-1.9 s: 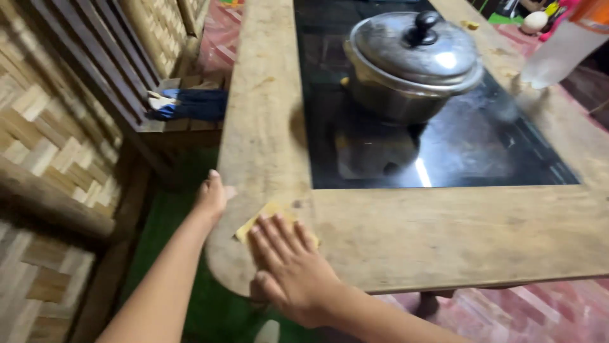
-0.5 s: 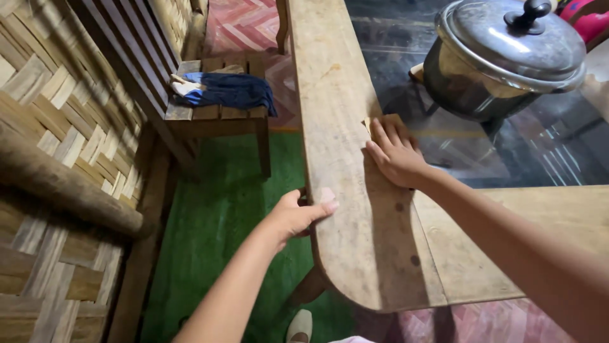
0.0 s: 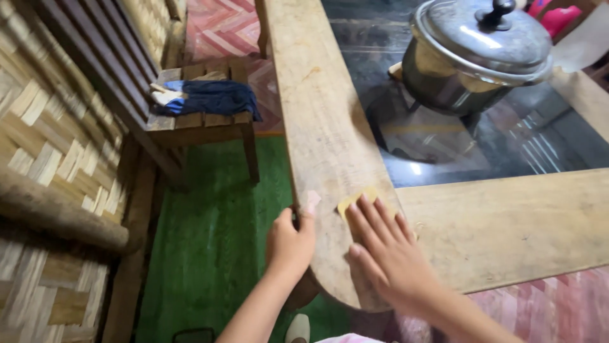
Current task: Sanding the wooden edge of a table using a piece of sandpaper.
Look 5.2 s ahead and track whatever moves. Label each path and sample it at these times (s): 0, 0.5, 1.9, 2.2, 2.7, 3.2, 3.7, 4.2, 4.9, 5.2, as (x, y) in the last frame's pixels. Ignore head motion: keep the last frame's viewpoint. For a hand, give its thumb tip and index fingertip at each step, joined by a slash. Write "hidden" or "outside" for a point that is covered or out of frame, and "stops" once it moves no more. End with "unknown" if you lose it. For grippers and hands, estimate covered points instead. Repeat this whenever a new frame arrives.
yellow sandpaper piece: (362, 210) (349, 142) (354, 209) (361, 217) (336, 153) (370, 186) (407, 220) (552, 215) (413, 223) (518, 206)
left hand: (315, 210)/(303, 211) (316, 195)/(298, 204) (284, 190)/(285, 204) (288, 196)/(281, 217) (284, 183)/(280, 193) (286, 196)/(284, 205) (279, 200)/(276, 208) (282, 217)/(262, 184) (302, 175)/(274, 161) (310, 181)/(280, 174)
right hand: (356, 246)/(355, 203) (335, 165)/(341, 136) (338, 244)/(341, 200) (344, 257)/(347, 212) (323, 185)/(332, 150) (497, 245)/(510, 216) (377, 245)/(387, 217) (525, 225)/(537, 203) (418, 256)/(413, 217) (501, 221)/(513, 196)

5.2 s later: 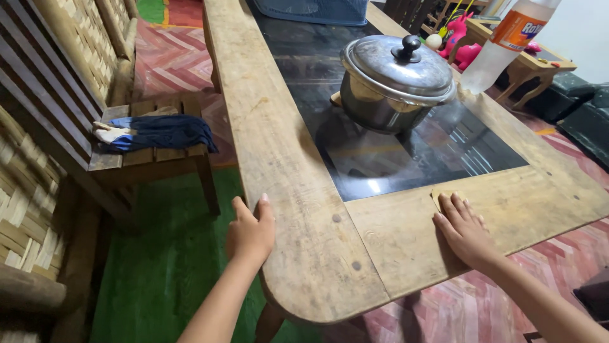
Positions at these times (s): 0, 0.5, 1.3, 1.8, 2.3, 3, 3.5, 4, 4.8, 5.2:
yellow sandpaper piece: (447, 204) (376, 210) (446, 197) (432, 211) (358, 209) (460, 201) (411, 196) (300, 204) (439, 208) (311, 211)
left hand: (265, 199)/(236, 197) (260, 199)/(241, 197) (263, 199)/(251, 218) (262, 199)/(251, 217) (262, 197)/(253, 217) (263, 195)/(256, 218) (264, 194)/(254, 215) (264, 190)/(254, 212) (261, 191)/(252, 213) (261, 194)/(251, 217)
right hand: (436, 219)/(443, 196) (352, 223)/(367, 195) (436, 207)/(442, 189) (414, 215)/(426, 197) (341, 231)/(351, 202) (453, 212)/(453, 193) (397, 217)/(403, 196) (303, 238)/(297, 204) (419, 214)/(432, 199) (310, 243)/(307, 209)

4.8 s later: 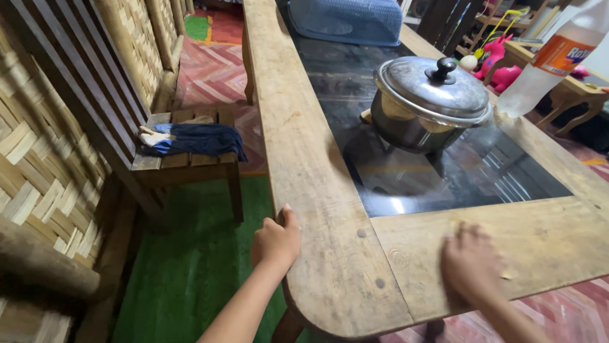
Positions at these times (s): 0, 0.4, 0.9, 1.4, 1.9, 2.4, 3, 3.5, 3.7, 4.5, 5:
yellow sandpaper piece: (470, 238) (336, 232) (388, 223) (431, 215) (477, 214) (486, 208) (417, 268) (562, 227) (562, 229) (424, 295) (440, 306)
left hand: (287, 209)/(276, 230) (287, 213)/(275, 234) (291, 234)/(266, 234) (298, 239)/(269, 236) stops
right hand: (448, 243)/(462, 228) (334, 266)/(332, 230) (506, 237)/(505, 217) (434, 245)/(430, 218) (483, 251)/(476, 224) (473, 235)/(470, 211) (433, 310)/(406, 266) (555, 257)/(542, 238) (548, 253)/(542, 229) (442, 327)/(417, 298) (460, 328)/(430, 290)

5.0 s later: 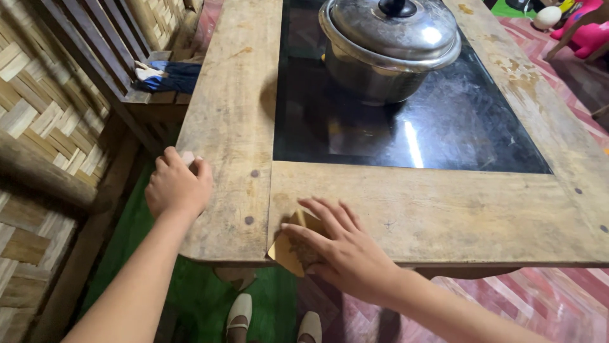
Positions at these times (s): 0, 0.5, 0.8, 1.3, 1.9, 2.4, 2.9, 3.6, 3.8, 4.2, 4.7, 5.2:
yellow sandpaper piece: (293, 244) (254, 253) (251, 255) (375, 251) (419, 261) (266, 256) (305, 262) (424, 267) (405, 265) (328, 263) (245, 262) (322, 263)
left hand: (197, 160)/(172, 157) (196, 159)/(171, 156) (196, 160)/(172, 157) (198, 163)/(175, 160) (198, 165)/(171, 163) (196, 161)/(169, 159) (191, 160)/(166, 163) (188, 163)/(165, 166) (188, 163)/(164, 166) (183, 161)/(161, 166) (186, 160)/(163, 164) (188, 162)/(166, 166)
right hand: (310, 269)/(284, 226) (267, 270)/(252, 217) (262, 271)/(247, 218) (381, 280)/(361, 228) (416, 279)/(410, 224) (298, 274)/(269, 228) (318, 275)/(288, 227) (423, 278)/(412, 225) (405, 279)/(395, 222) (331, 278)/(320, 218) (255, 278)/(240, 217) (325, 288)/(318, 210)

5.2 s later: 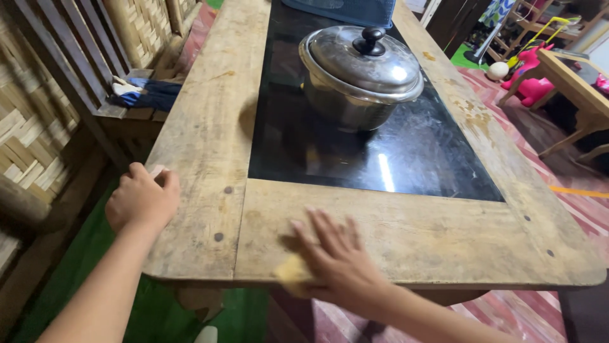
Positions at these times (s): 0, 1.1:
yellow sandpaper piece: (295, 273) (437, 274)
right hand: (297, 299)/(293, 221) (424, 293)/(449, 233)

